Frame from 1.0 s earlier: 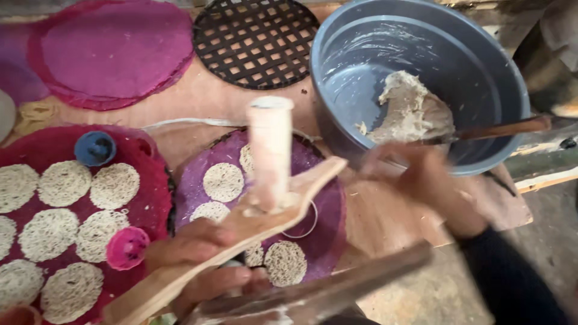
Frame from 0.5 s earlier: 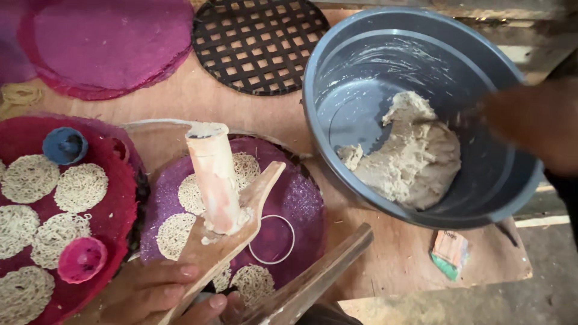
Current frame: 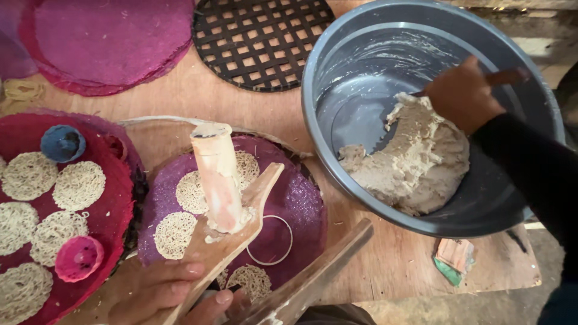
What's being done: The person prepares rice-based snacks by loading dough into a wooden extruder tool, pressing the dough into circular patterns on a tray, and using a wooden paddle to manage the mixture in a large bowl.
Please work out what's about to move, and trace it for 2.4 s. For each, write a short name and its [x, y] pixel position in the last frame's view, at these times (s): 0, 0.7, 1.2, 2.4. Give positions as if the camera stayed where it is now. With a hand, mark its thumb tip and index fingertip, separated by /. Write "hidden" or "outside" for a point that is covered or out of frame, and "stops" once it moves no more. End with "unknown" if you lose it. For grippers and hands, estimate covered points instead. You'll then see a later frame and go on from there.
wooden dough extruder: [228, 235] [226, 234] [201, 268] [185, 268]
dark wooden paddle: [470, 84] [416, 162] [425, 187] outside
small lump of dough: [352, 155] [343, 162] [360, 187] hidden
left hand: [230, 286]/[221, 302] [225, 286]/[214, 291] [240, 265]/[209, 263] [208, 250]/[196, 233]
right hand: [442, 90]/[454, 98] [387, 159]/[385, 155] [432, 185]/[422, 184] [317, 308]/[290, 277]

